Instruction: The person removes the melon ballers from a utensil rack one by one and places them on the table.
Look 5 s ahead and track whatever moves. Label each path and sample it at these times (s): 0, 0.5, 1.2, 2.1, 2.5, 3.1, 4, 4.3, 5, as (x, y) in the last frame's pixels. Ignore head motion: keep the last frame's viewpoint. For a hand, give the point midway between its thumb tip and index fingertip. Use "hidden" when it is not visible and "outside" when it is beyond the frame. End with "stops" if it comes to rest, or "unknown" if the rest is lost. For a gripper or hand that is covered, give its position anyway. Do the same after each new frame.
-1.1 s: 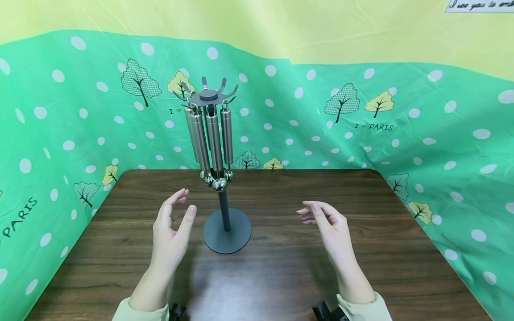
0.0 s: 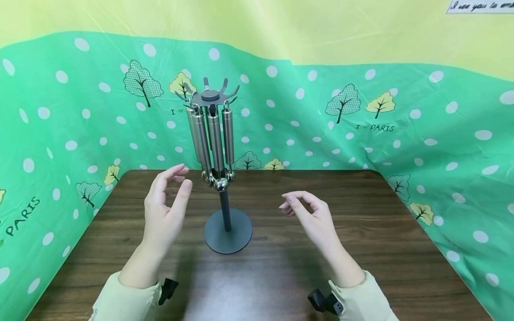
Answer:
steel melon baller with oval scoop: (229, 140) (229, 140) (229, 140) (229, 140) (229, 140) (228, 140) (239, 142) (250, 137) (269, 156)
left hand: (193, 174) (191, 159) (190, 127) (189, 88) (190, 82) (195, 81) (202, 89) (202, 88) (201, 83)
right hand: (294, 199) (281, 196) (268, 183) (250, 161) (243, 149) (233, 145) (244, 145) (254, 142) (273, 155)

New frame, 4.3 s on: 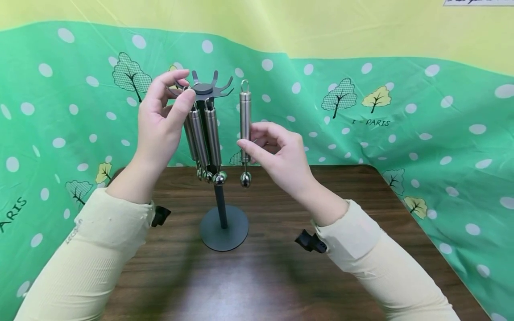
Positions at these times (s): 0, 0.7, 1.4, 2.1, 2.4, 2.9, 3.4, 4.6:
steel melon baller with oval scoop: (246, 133) (266, 152) (272, 177) (273, 197) (272, 205) (270, 214) (269, 223) (265, 232)
right hand: (250, 138) (270, 151) (277, 173) (278, 193) (277, 201) (276, 208) (274, 216) (270, 227)

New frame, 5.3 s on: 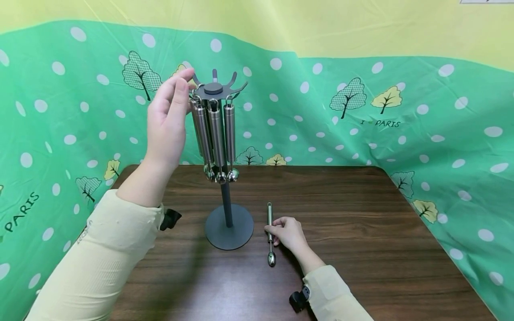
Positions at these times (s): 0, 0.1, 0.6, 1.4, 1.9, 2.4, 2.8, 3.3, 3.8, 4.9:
left hand: (196, 76) (197, 76) (201, 76) (202, 79) (204, 84) stops
right hand: (276, 229) (275, 229) (275, 229) (276, 227) (278, 220) (274, 208) (266, 197) (257, 172) (247, 149) (243, 142)

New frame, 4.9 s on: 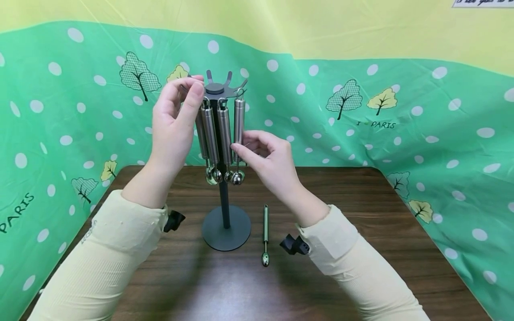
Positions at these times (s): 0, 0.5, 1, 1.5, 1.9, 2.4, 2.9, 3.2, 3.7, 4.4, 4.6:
steel melon baller with round scoop: (238, 136) (247, 134) (260, 144) (274, 163) (282, 177) (287, 195) (287, 208) (285, 214) (283, 224) (281, 230) (280, 231)
right hand: (242, 142) (250, 140) (264, 148) (279, 163) (288, 177) (294, 194) (293, 206) (293, 211) (290, 220) (288, 228) (287, 229)

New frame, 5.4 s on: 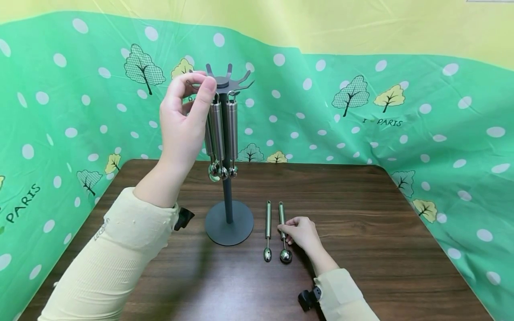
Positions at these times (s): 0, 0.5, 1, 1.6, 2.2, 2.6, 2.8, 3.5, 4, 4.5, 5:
left hand: (217, 83) (219, 82) (215, 76) (199, 67) (196, 65) (205, 73) (203, 68) (202, 69) (201, 70) (204, 71) (209, 74)
right hand: (289, 229) (289, 229) (289, 226) (292, 220) (291, 203) (287, 195) (286, 190) (277, 173) (263, 158) (253, 144) (246, 138)

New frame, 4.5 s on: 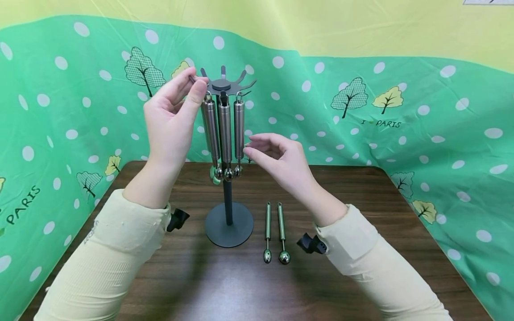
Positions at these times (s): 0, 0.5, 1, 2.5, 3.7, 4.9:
steel melon baller with small scoop: (239, 135) (241, 133) (240, 134) (267, 137) (301, 172) (306, 195)
left hand: (206, 74) (211, 77) (211, 79) (208, 77) (201, 64) (204, 69)
right hand: (254, 145) (248, 139) (246, 140) (274, 141) (308, 173) (315, 193)

